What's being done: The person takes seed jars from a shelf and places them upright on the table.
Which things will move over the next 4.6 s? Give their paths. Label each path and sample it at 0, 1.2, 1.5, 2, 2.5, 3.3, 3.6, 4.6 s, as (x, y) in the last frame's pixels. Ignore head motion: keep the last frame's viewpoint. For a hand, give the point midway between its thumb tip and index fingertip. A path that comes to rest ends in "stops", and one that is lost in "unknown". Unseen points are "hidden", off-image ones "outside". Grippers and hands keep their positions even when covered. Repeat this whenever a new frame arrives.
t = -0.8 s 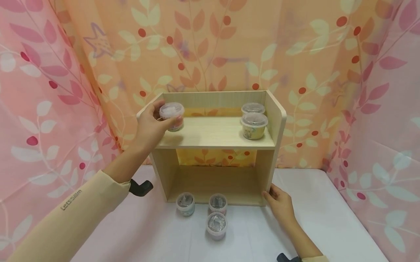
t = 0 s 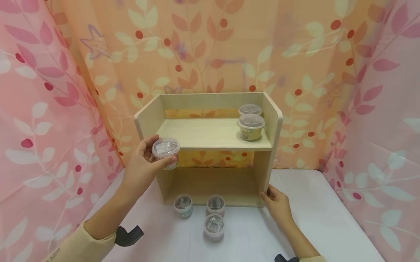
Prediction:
small pink seed jar: (166, 153) (166, 198) (168, 208) (172, 222) (174, 226) stops
left hand: (165, 147) (168, 196) (170, 206) (174, 221) (175, 227) (178, 226) (177, 224) (180, 177)

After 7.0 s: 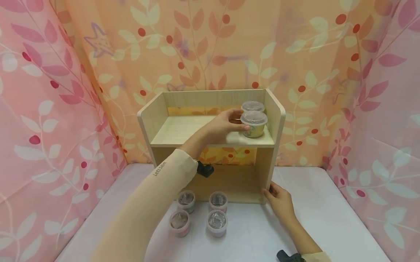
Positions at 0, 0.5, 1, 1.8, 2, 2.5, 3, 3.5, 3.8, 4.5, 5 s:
wide yellow-label seed jar: (253, 124) (253, 124) (253, 125) (252, 126) (250, 125) (249, 144) (252, 172) (250, 184) (248, 190) (248, 201) (250, 202)
left hand: (247, 119) (250, 118) (252, 121) (253, 120) (251, 120) (249, 139) (251, 168) (251, 183) (249, 188) (250, 200) (251, 204)

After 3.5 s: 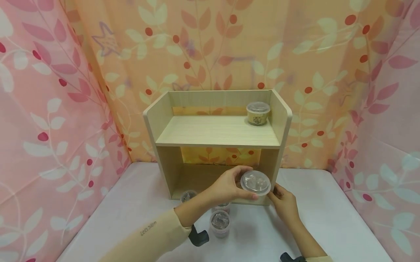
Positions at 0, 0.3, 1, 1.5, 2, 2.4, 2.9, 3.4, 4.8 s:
wide yellow-label seed jar: (255, 186) (252, 191) (252, 202) (254, 203) (253, 206) stops
left hand: (255, 184) (253, 189) (254, 201) (255, 205) (255, 207) (255, 208) (255, 198) (260, 185) (255, 111)

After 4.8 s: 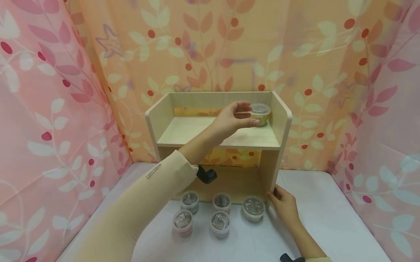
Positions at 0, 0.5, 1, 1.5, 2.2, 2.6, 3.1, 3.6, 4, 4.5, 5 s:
wide yellow-label seed jar: (259, 115) (259, 115) (259, 115) (258, 115) (259, 116) (257, 117) (253, 116) (249, 121) (249, 134) (251, 159) (253, 180)
left hand: (255, 112) (254, 106) (255, 106) (255, 110) (258, 113) (257, 112) (252, 112) (248, 117) (248, 132) (249, 157) (250, 179)

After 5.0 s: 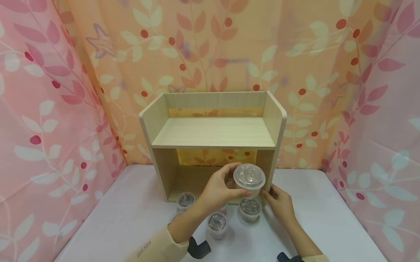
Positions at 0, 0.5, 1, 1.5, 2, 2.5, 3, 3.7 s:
wide yellow-label seed jar: (249, 180) (253, 201) (255, 219) (255, 229) (254, 233) stops
left hand: (246, 179) (250, 200) (254, 218) (255, 229) (253, 234) (251, 233) (250, 230) (237, 213)

